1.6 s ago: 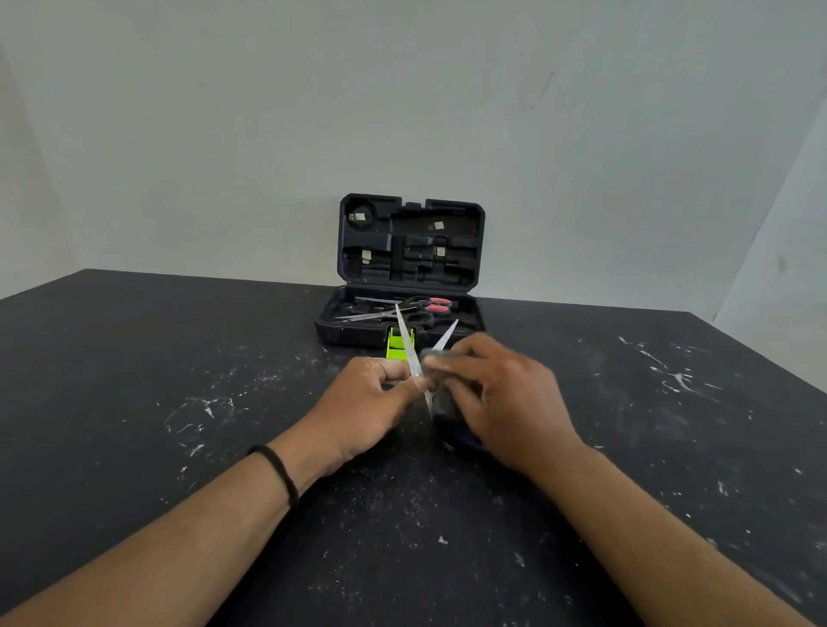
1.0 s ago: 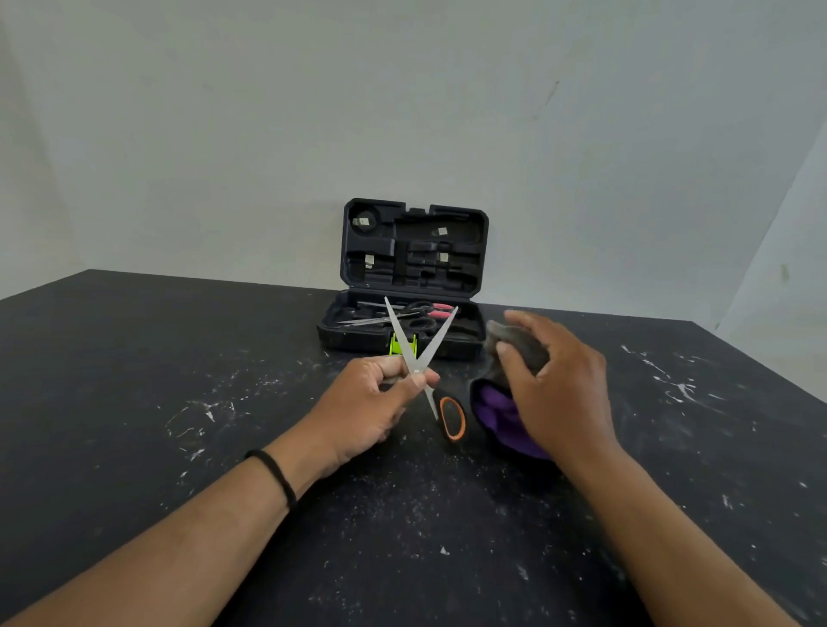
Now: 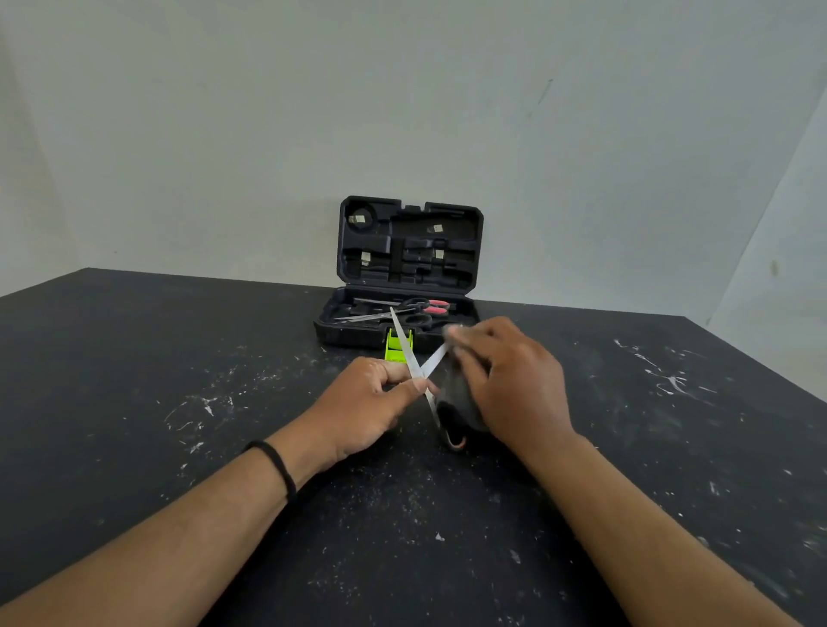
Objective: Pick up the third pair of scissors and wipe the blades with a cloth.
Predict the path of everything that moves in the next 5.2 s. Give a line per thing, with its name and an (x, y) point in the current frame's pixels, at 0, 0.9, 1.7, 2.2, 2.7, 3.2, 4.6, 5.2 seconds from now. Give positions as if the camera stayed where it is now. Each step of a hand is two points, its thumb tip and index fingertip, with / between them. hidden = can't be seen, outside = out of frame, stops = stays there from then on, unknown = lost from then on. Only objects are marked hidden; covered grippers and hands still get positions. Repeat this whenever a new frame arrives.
scissors with black and orange handles: (420, 379) (413, 369) (403, 362) (401, 359) (394, 351) (392, 347) (387, 351) (409, 355)
grey cloth with purple lining: (459, 394) (464, 416) (432, 380) (422, 386) (432, 395) (460, 418) (444, 419) (435, 420)
left hand: (423, 377)/(430, 396) (411, 376)/(419, 395) (403, 354)/(408, 387) (397, 351)/(401, 383) (389, 346)/(407, 369) (379, 333)/(410, 345) (382, 337)/(394, 377) (406, 344)/(406, 393)
right hand: (454, 344)/(446, 329) (438, 383)/(424, 384) (414, 367)/(408, 366) (410, 378)/(406, 377) (415, 359)/(414, 353) (455, 354)/(457, 362) (449, 349)/(458, 357) (430, 359)/(438, 359)

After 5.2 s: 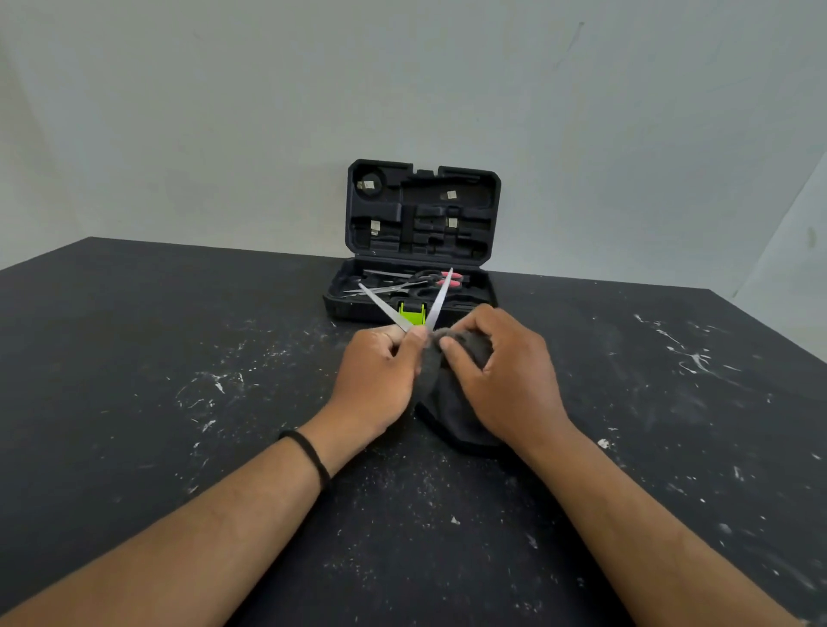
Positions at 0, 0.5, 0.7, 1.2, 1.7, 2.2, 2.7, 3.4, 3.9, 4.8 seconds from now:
scissors with black and orange handles: (423, 334) (425, 334) (405, 327) (394, 322) (400, 329) (395, 323) (423, 336) (419, 343) (427, 342) (423, 334)
grey cloth with purple lining: (450, 401) (450, 395) (467, 403) (478, 410) (453, 419) (456, 416) (441, 388) (439, 406) (446, 405) (434, 395)
left hand: (419, 321)/(420, 373) (421, 323)/(427, 368) (400, 315)/(424, 335) (387, 312)/(416, 326) (390, 315)/(416, 341) (390, 311)/(420, 323) (416, 327)/(425, 369) (407, 328)/(408, 368) (415, 325)/(415, 374) (414, 305)/(419, 364)
right hand: (445, 338)/(454, 338) (452, 330)/(463, 343) (474, 334)/(482, 348) (472, 343)/(481, 354) (436, 361)/(438, 372) (428, 357)/(445, 330) (439, 345)/(439, 327) (443, 356)/(437, 358) (455, 344)/(442, 336) (438, 341)/(434, 331)

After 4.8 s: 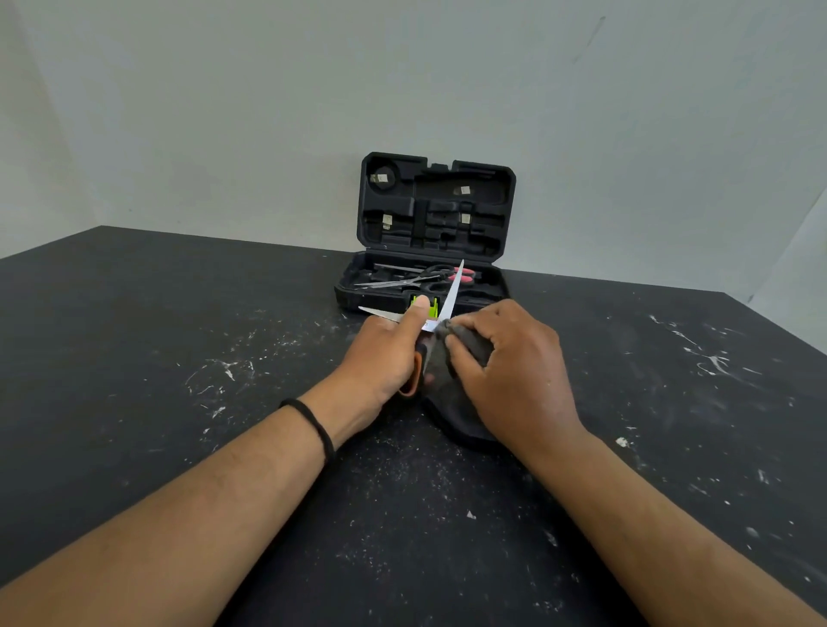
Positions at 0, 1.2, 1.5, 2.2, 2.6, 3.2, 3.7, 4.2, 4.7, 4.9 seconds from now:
scissors with black and orange handles: (437, 326) (423, 328) (427, 329) (422, 325) (430, 329) (442, 337) (437, 341) (447, 350) (452, 356) (461, 350)
grey cloth with purple lining: (448, 388) (440, 383) (437, 373) (443, 378) (439, 385) (450, 383) (451, 385) (468, 384) (476, 387) (488, 382)
left hand: (429, 296)/(432, 357) (408, 293)/(417, 344) (412, 295)/(427, 343) (406, 292)/(418, 343) (418, 295)/(413, 360) (435, 305)/(424, 367) (426, 301)/(415, 367) (440, 308)/(418, 372) (453, 313)/(444, 376) (469, 342)/(470, 366)
right hand: (454, 332)/(450, 322) (417, 374)/(409, 376) (420, 352)/(408, 338) (421, 370)/(408, 367) (433, 340)/(434, 345) (452, 337)/(444, 339) (460, 343)/(450, 348) (479, 313)/(471, 309) (491, 309)/(484, 308) (498, 306)/(490, 301)

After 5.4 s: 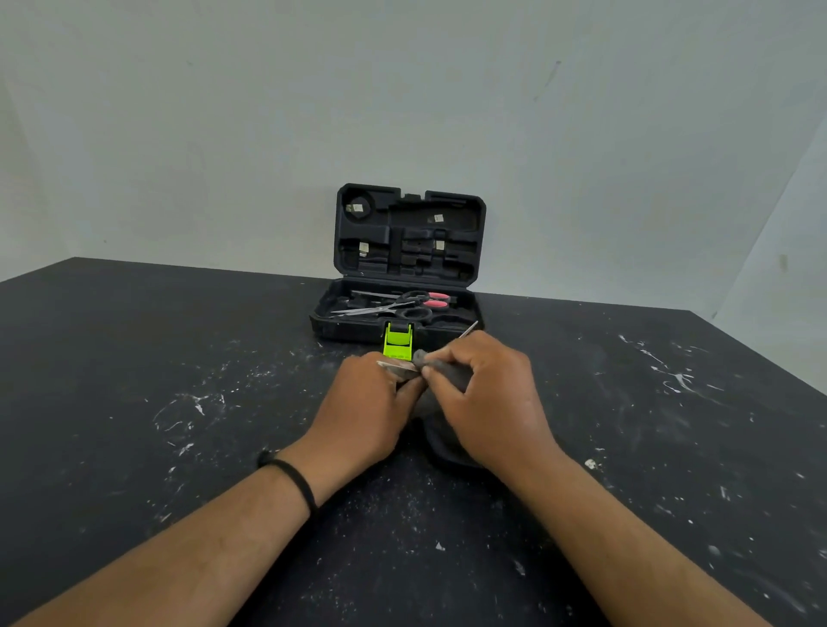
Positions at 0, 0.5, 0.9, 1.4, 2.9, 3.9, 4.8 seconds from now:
scissors with black and orange handles: (420, 371) (432, 373) (432, 377) (433, 369) (415, 365) (437, 351) (460, 353)
grey cloth with purple lining: (438, 416) (470, 402) (472, 401) (497, 406) (476, 412) (435, 465) (382, 392)
left hand: (423, 369)/(416, 400) (438, 367)/(430, 384) (440, 372)/(430, 385) (434, 366)/(419, 411) (402, 325)/(437, 378) (457, 353)/(407, 335) (374, 327)/(369, 332)
right hand: (426, 365)/(421, 362) (475, 333)/(471, 338) (480, 334)/(478, 340) (521, 323)/(513, 325) (468, 338)/(470, 342) (452, 359)/(442, 385) (461, 361)/(454, 376)

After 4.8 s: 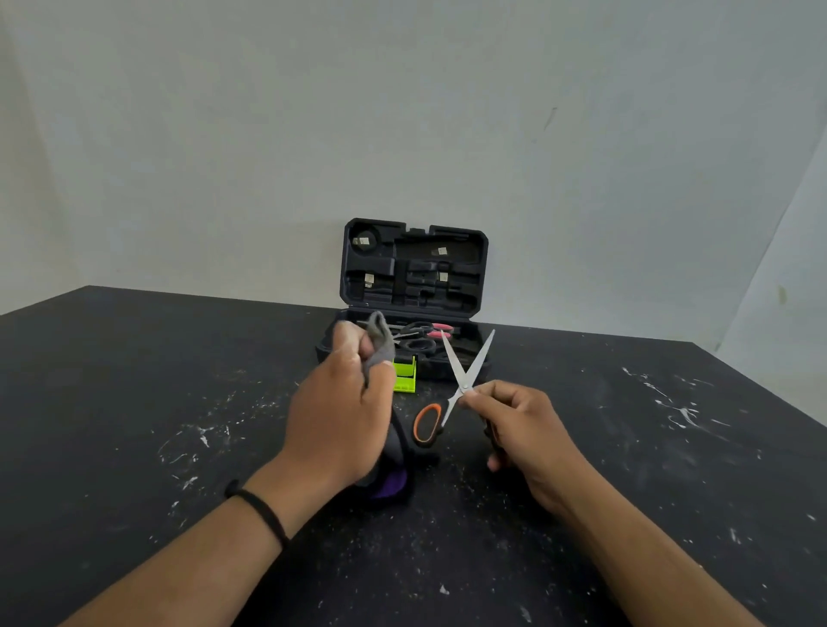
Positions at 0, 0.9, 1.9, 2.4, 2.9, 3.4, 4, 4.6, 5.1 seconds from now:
scissors with black and orange handles: (464, 387) (461, 388) (450, 387) (441, 404) (440, 406) (451, 398) (458, 392) (463, 387) (430, 367)
grey cloth with purple lining: (386, 427) (448, 399) (433, 377) (407, 367) (402, 375) (382, 374) (418, 392) (433, 412) (399, 437)
left hand: (380, 361)/(375, 366) (460, 428)/(470, 402) (447, 402)/(451, 363) (421, 385)/(424, 354) (416, 380)/(422, 344) (387, 366)/(390, 337) (430, 388)/(440, 362) (447, 412)/(461, 389) (424, 364)/(445, 381)
right hand: (465, 394)/(458, 410) (476, 392)/(455, 398) (458, 398)/(436, 393) (449, 409)/(425, 398) (443, 410)/(422, 408) (454, 400)/(432, 403) (464, 398)/(440, 390) (471, 393)/(453, 382) (450, 409)/(416, 349)

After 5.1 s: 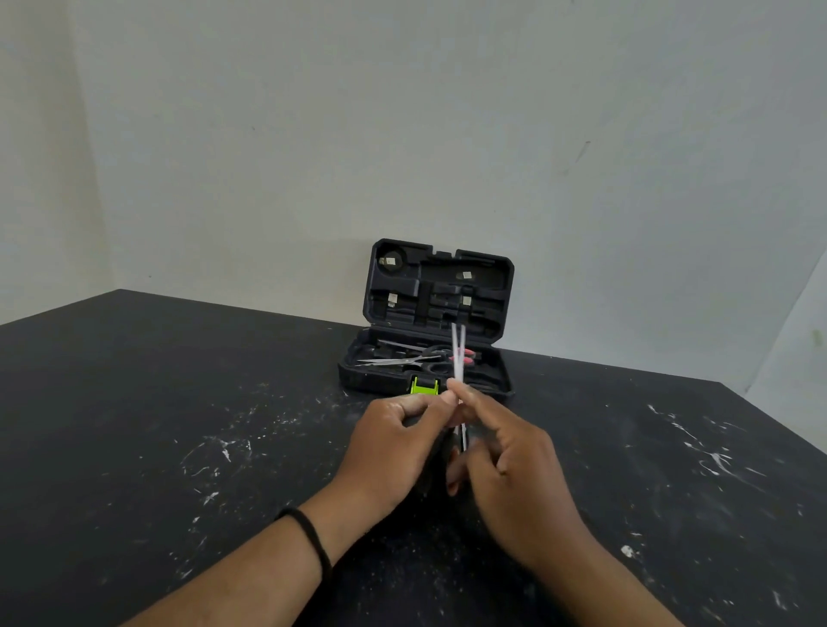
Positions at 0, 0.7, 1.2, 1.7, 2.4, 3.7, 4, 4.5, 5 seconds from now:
scissors with black and orange handles: (459, 394) (451, 397) (473, 426) (474, 412) (476, 425) (472, 432) (461, 437) stops
grey cloth with purple lining: (424, 465) (414, 464) (432, 428) (462, 429) (457, 421) (461, 424) (420, 381) (404, 375) (418, 394)
left hand: (453, 392)/(473, 410) (448, 409)/(451, 400) (469, 438)/(465, 422) (478, 432)/(478, 410) (471, 422)/(471, 404) (474, 423)/(475, 396) (426, 385)/(429, 371) (413, 378)/(416, 363) (432, 395)/(434, 379)
right hand: (477, 440)/(446, 375) (461, 439)/(472, 433) (480, 439)/(469, 451) (482, 427)/(460, 435) (484, 423)/(462, 396) (483, 428)/(460, 414) (470, 438)/(444, 417) (470, 440)/(445, 413) (470, 437)/(446, 408)

